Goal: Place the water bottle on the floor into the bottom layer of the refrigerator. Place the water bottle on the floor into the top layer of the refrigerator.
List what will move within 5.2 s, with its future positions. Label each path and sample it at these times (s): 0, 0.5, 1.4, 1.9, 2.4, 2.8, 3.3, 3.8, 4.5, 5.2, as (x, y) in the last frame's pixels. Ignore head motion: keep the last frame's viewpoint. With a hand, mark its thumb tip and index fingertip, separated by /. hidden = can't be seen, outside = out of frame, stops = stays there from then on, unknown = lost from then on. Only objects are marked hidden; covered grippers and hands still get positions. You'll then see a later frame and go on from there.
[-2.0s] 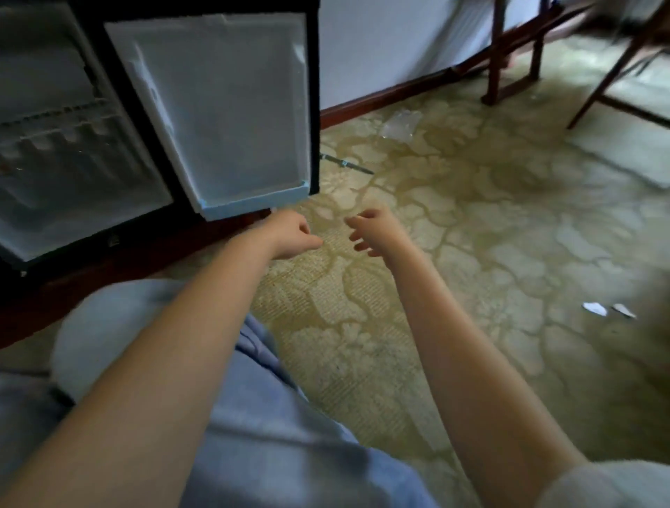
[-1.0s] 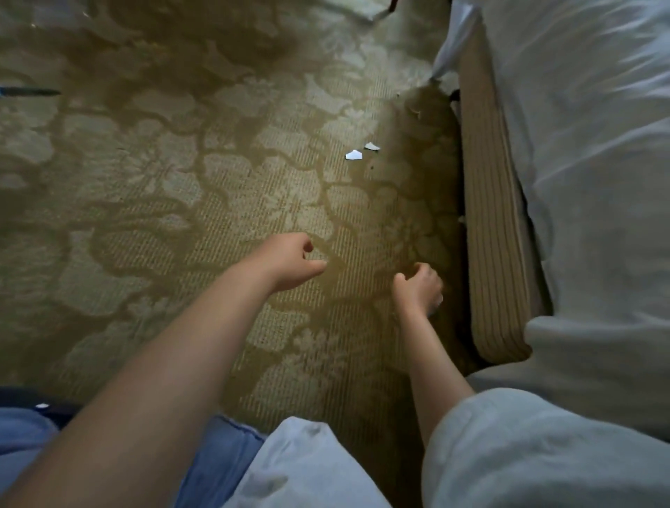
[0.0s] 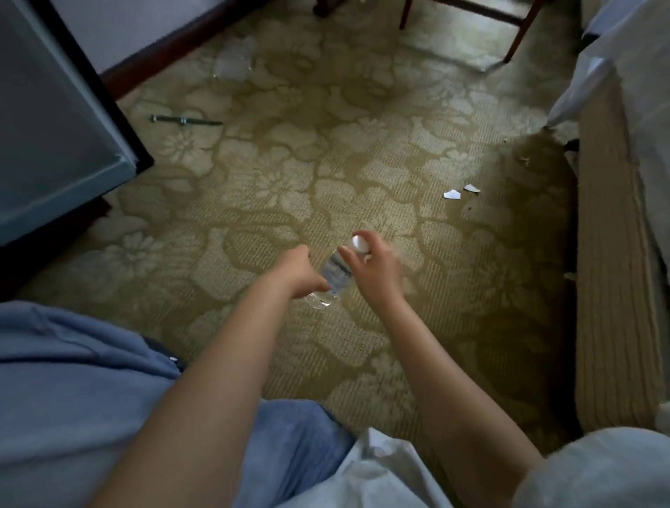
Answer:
clear water bottle with white cap: (336, 272) outside outside outside outside outside outside outside outside outside
left hand: (332, 287)/(308, 250) (135, 232)/(114, 204) outside outside outside outside outside outside outside outside
right hand: (340, 245)/(353, 235) (13, 163)/(27, 133) unknown

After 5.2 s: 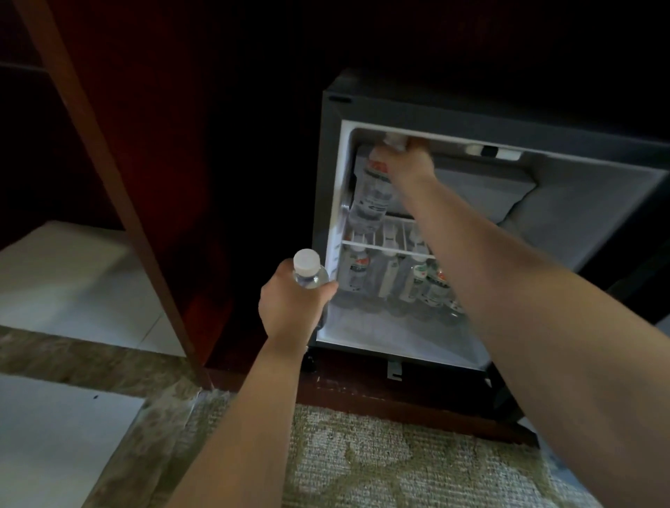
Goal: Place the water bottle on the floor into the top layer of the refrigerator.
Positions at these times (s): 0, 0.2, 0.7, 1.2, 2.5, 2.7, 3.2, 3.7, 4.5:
clear water bottle with white cap: (310, 285) (303, 288) (300, 293) (311, 306) (412, 182) (408, 180) (410, 179) (406, 187) (406, 187)
left hand: (333, 279)/(308, 269) (327, 282)/(302, 272) (323, 288)/(292, 272) (339, 279)/(316, 289) (369, 253)/(310, 214) (364, 256)/(309, 214) (353, 266)/(309, 231) (298, 360)/(282, 343) outside
right hand: (373, 141)/(385, 143) (362, 174)/(384, 148) (357, 201)/(376, 182) (376, 237)/(377, 221) (379, 224)/(406, 205) (382, 217)/(406, 201) (387, 216)/(419, 207) (336, 332)/(340, 331) unknown

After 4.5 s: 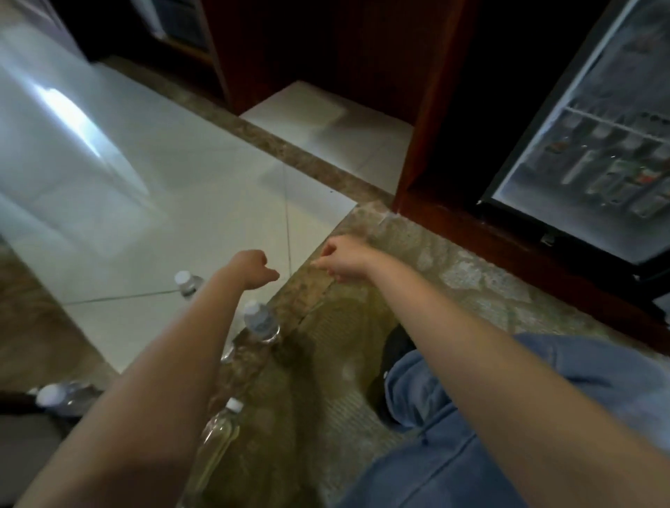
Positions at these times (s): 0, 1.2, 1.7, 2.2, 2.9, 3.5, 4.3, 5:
clear water bottle with white cap: (262, 323) (315, 286) (286, 293) (268, 294) (300, 270) (502, 130) outside outside
clear water bottle with white cap: hidden (188, 331) (195, 335) (200, 339) (232, 326) (400, 146) (656, 92) (649, 112)
left hand: (279, 271)/(262, 260) (315, 263)/(311, 253) (210, 284)/(202, 276) (227, 331)/(200, 342) (250, 316)/(227, 314) (417, 144)/(381, 127) outside/(623, 83) (667, 119)/(632, 103)
right hand: (312, 261)/(319, 260) (292, 315)/(306, 262) (264, 314)/(274, 276) (248, 314)/(261, 276) (279, 284)/(302, 249) (456, 143)/(492, 104) outside outside

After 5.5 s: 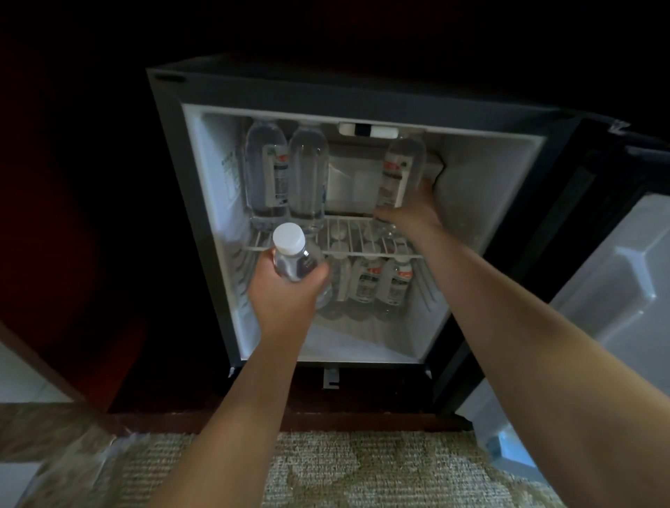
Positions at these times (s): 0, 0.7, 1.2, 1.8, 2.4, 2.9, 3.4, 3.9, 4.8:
clear water bottle with white cap: (399, 180) (346, 177) stops
clear water bottle with white cap: (299, 264) (297, 269) (289, 265) (381, 229) (394, 181) (392, 179) (383, 186) stops
left hand: (328, 260)/(296, 247) (324, 264)/(296, 253) (315, 250)/(282, 244) (355, 223)/(339, 226) (343, 267)/(312, 236) (346, 281)/(314, 240) (357, 282)/(345, 271) (351, 369)/(319, 338) unknown
right hand: (374, 207)/(405, 182) (327, 205)/(356, 185) (352, 250)/(353, 226) (347, 264)/(360, 259) (361, 223)/(378, 205) (358, 216)/(398, 197) (397, 235)/(393, 237) (407, 327)/(417, 348) unknown

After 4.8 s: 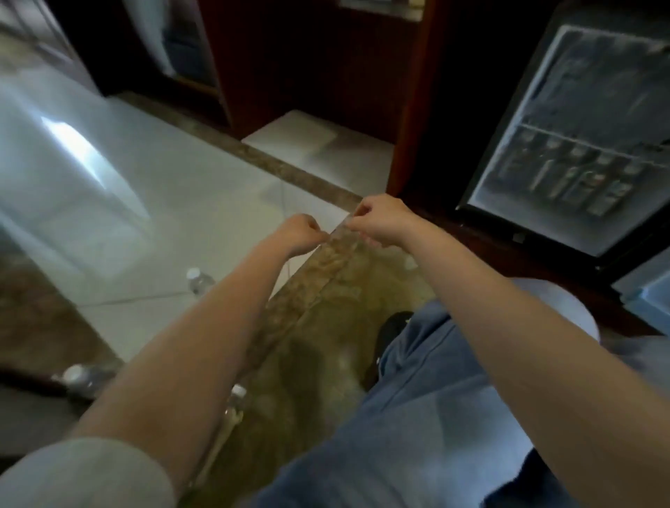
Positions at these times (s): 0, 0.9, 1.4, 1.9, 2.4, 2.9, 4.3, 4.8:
clear water bottle with white cap: (225, 424) (225, 424) (217, 415) (242, 337) (216, 314) (148, 345) (468, 124) outside
clear water bottle with white cap: hidden (148, 429) (148, 429) (148, 429) (148, 429) (152, 433) (364, 162) (560, 112)
left hand: (331, 234)/(321, 237) (246, 413)/(223, 406) (231, 425)/(219, 402) (270, 332)/(246, 309) (203, 297)/(193, 292) (160, 418)/(104, 422) (390, 151)/(360, 141) (604, 99)/(563, 92)
right hand: (341, 223)/(350, 226) (291, 352)/(302, 342) (296, 353)/(305, 343) (275, 355)/(288, 311) (232, 353)/(232, 308) (175, 377)/(181, 330) (439, 177)/(454, 140) (633, 160)/(668, 133)

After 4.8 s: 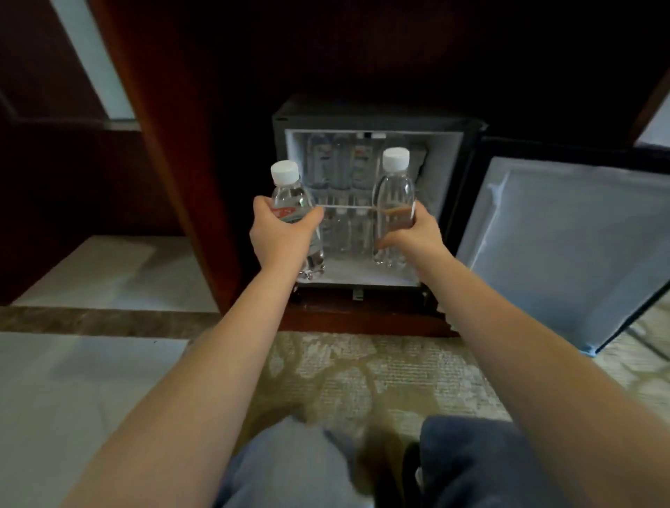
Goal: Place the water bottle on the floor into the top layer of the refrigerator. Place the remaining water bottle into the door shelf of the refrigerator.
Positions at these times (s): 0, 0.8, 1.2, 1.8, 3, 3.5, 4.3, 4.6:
clear water bottle with white cap: (394, 207) (418, 170) (417, 168) (416, 163) (407, 164) stops
clear water bottle with white cap: (297, 220) (349, 196) (359, 203) (362, 205) (485, 286) (482, 296) stops
left hand: (320, 206)/(287, 206) (366, 187)/(347, 184) (375, 195)/(359, 191) (378, 200)/(361, 195) (450, 269)/(433, 246) (478, 241)/(473, 250) (469, 237)/(464, 255) (420, 258)/(409, 269)
right hand: (372, 244)/(385, 212) (401, 186)/(424, 167) (397, 180)/(428, 161) (394, 181)/(414, 180) (489, 249)/(499, 256) (489, 271)/(494, 271) (500, 271)/(495, 266) (422, 292)/(428, 293)

